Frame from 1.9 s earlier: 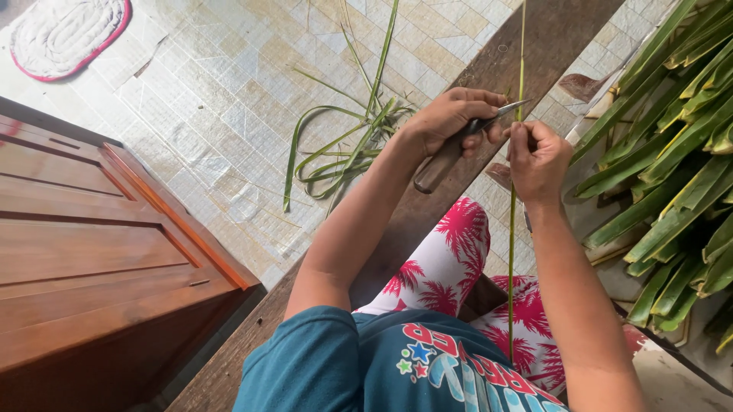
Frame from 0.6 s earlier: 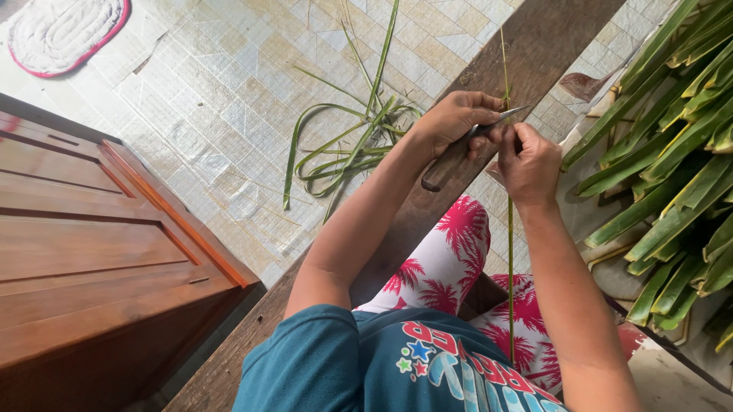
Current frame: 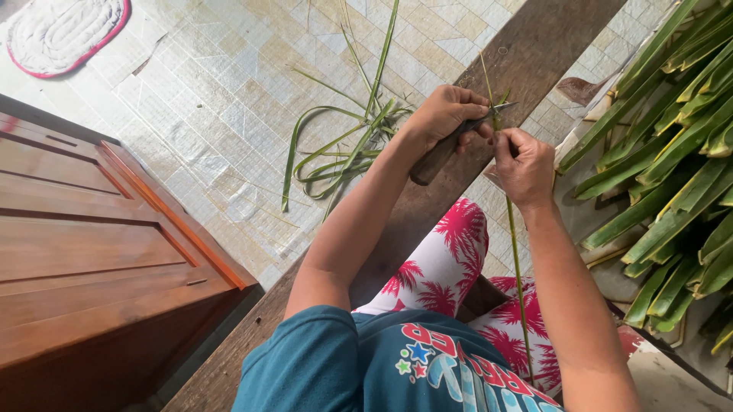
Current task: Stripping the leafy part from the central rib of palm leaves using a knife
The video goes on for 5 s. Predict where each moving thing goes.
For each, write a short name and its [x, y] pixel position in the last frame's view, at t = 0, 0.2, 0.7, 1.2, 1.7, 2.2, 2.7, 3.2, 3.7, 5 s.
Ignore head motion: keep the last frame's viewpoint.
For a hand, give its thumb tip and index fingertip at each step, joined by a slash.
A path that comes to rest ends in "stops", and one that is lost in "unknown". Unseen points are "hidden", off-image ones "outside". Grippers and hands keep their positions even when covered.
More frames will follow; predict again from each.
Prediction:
wooden-handled knife: [454, 137] [445, 124] [451, 129] [450, 129] [424, 106] [454, 136] [426, 100] [463, 142] [451, 129] [444, 119]
thin palm leaf rib: [510, 206] [513, 215] [513, 201] [517, 214] [521, 219] [520, 214] [524, 217] [511, 213] [511, 218] [524, 217]
left hand: [482, 110]/[485, 105] [469, 94]/[474, 92] [478, 99]/[486, 92] [473, 103]/[481, 97] [445, 68]/[453, 60] [483, 110]/[493, 107] [441, 62]/[450, 52] [485, 115]/[492, 108] [470, 101]/[476, 94] [466, 84]/[476, 73]
right hand: [502, 134]/[493, 144] [494, 141]/[490, 148] [507, 130]/[498, 138] [501, 134]/[494, 144] [492, 142]/[486, 149] [503, 136]/[498, 146] [490, 146]/[485, 153] [498, 134]/[500, 145] [497, 140]/[499, 148] [503, 137]/[495, 149]

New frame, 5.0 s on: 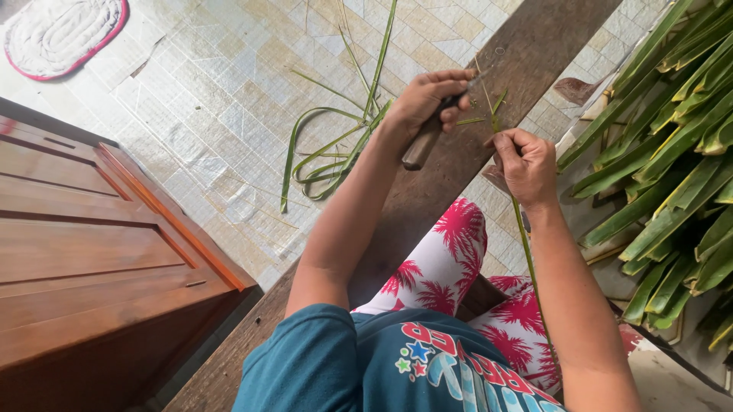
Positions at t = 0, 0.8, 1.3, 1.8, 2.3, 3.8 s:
wooden-handled knife: [439, 118] [444, 124] [452, 133] [443, 121] [458, 142] [446, 131]
thin palm leaf rib: [519, 215] [532, 208] [525, 193] [516, 203] [519, 192] [519, 203]
left hand: [461, 83]/[470, 72] [472, 87]/[486, 75] [483, 101]/[499, 90] [470, 81]/[487, 70] [489, 113]/[501, 107] [474, 100]/[490, 93]
right hand: [498, 135]/[490, 148] [517, 130]/[504, 143] [524, 122]/[510, 133] [512, 131]/[497, 140] [518, 122]/[507, 129] [513, 124]/[502, 133]

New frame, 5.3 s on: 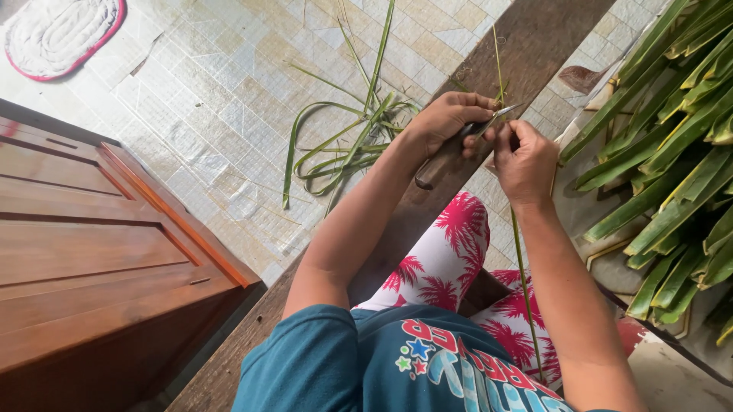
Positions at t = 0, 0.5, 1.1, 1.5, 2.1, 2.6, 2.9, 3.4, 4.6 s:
wooden-handled knife: [459, 141] [454, 135] [433, 116] [448, 128] [438, 118] [421, 110] [446, 137] [432, 123] [352, 64]
left hand: [487, 112]/[494, 105] [482, 108]/[487, 104] [454, 76]/[463, 75] [473, 101]/[486, 95] [462, 92]/[471, 84] [443, 75]/[451, 67] [471, 113]/[481, 105] [454, 94]/[461, 85] [380, 55]/[376, 54]
right hand: [507, 122]/[499, 135] [502, 128]/[493, 138] [493, 139]/[489, 145] [501, 133]/[495, 135] [497, 135]/[489, 146] [497, 134]/[489, 139] [495, 130]/[492, 133] [491, 136]/[491, 135] [509, 129]/[502, 132]

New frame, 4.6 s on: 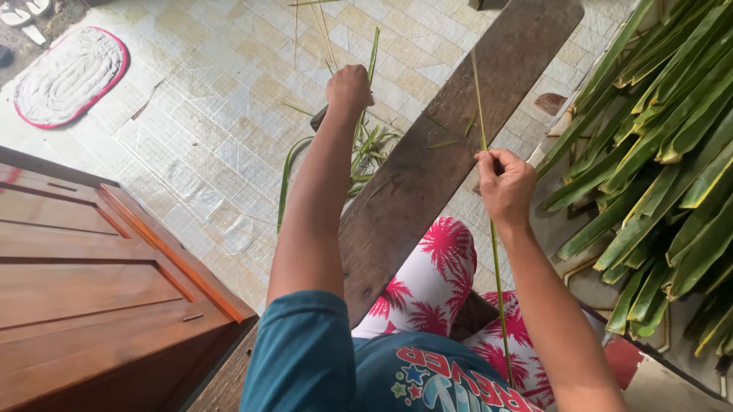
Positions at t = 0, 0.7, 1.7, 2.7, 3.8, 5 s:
wooden-handled knife: [339, 101] [360, 95] [451, 159] [432, 146] [435, 139] [450, 159]
thin palm leaf rib: [491, 222] [499, 225] [502, 216] [504, 229] [512, 228] [515, 217]
left hand: [365, 92]/[361, 91] [371, 83]/[375, 90] [476, 136]/[487, 124] [454, 116]/[460, 107] [460, 106]/[469, 97] [480, 131]/[489, 123]
right hand: [484, 157]/[478, 160] [488, 156]/[480, 159] [498, 150]/[486, 159] [480, 161]/[472, 169] [495, 157]/[485, 166] [506, 149]/[495, 155]

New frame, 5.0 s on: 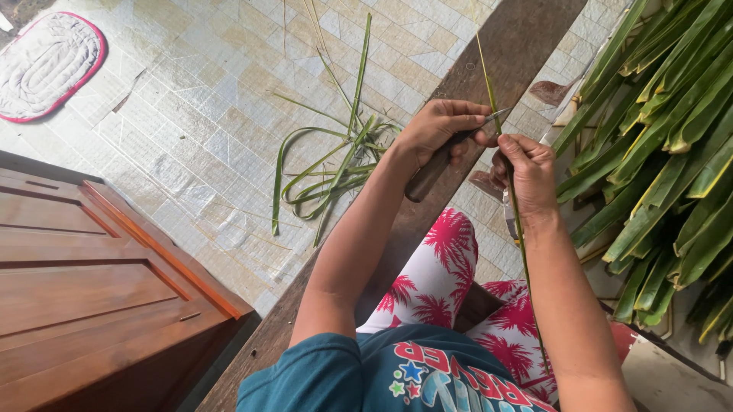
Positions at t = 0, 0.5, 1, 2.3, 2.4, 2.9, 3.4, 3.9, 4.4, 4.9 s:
wooden-handled knife: [448, 149] [443, 148] [428, 137] [449, 151] [449, 151] [445, 150] [436, 145] [419, 133] [438, 149] [427, 137]
thin palm leaf rib: [515, 206] [511, 208] [510, 212] [504, 202] [504, 201] [505, 209] [507, 220] stops
left hand: [479, 119]/[486, 111] [471, 116]/[478, 106] [458, 99]/[464, 87] [478, 121]/[486, 109] [478, 122]/[485, 110] [475, 120]/[477, 112] [464, 111]/[465, 104] [439, 88]/[450, 81] [465, 121]/[472, 113] [447, 103]/[452, 95]
right hand: [505, 136]/[493, 143] [497, 139]/[487, 149] [494, 141]/[483, 149] [493, 137]/[488, 141] [491, 139]/[487, 141] [487, 141]/[484, 145] [481, 145]/[478, 148] [483, 147]/[484, 144] [485, 142]/[481, 146] [478, 148]/[475, 150]

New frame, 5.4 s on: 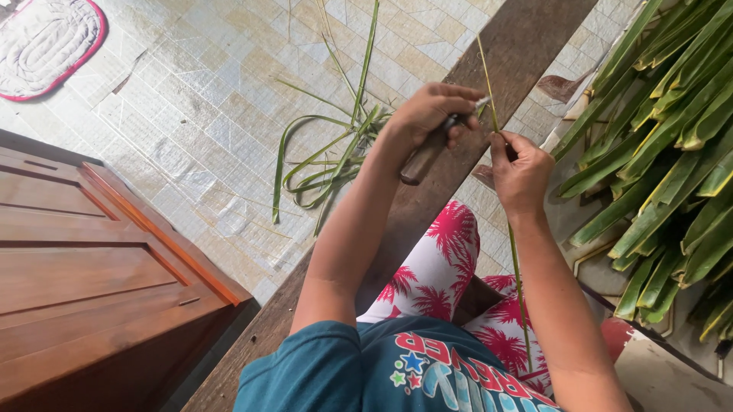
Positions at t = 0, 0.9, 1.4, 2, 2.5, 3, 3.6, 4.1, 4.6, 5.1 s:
wooden-handled knife: [440, 135] [429, 125] [439, 137] [423, 120] [446, 141] [435, 131] [443, 134] [457, 141] [436, 121] [455, 140]
thin palm leaf rib: [507, 212] [510, 217] [502, 207] [508, 219] [515, 208] [516, 214] [516, 206] [524, 202] [521, 210] [522, 198]
left hand: [469, 105]/[477, 95] [449, 92]/[454, 83] [467, 110]/[481, 101] [445, 79]/[458, 71] [479, 113]/[488, 107] [464, 100]/[473, 92] [473, 100]/[484, 92] [487, 113]/[496, 105] [464, 83]/[475, 78] [485, 114]/[500, 104]
right hand: [492, 137]/[493, 135] [482, 144]/[485, 142] [493, 140]/[491, 139] [484, 145]/[486, 141] [504, 131]/[494, 143] [496, 137]/[490, 147] [501, 135]/[493, 143] [518, 130]/[502, 138] [508, 140]/[495, 150] [518, 135]/[507, 144]

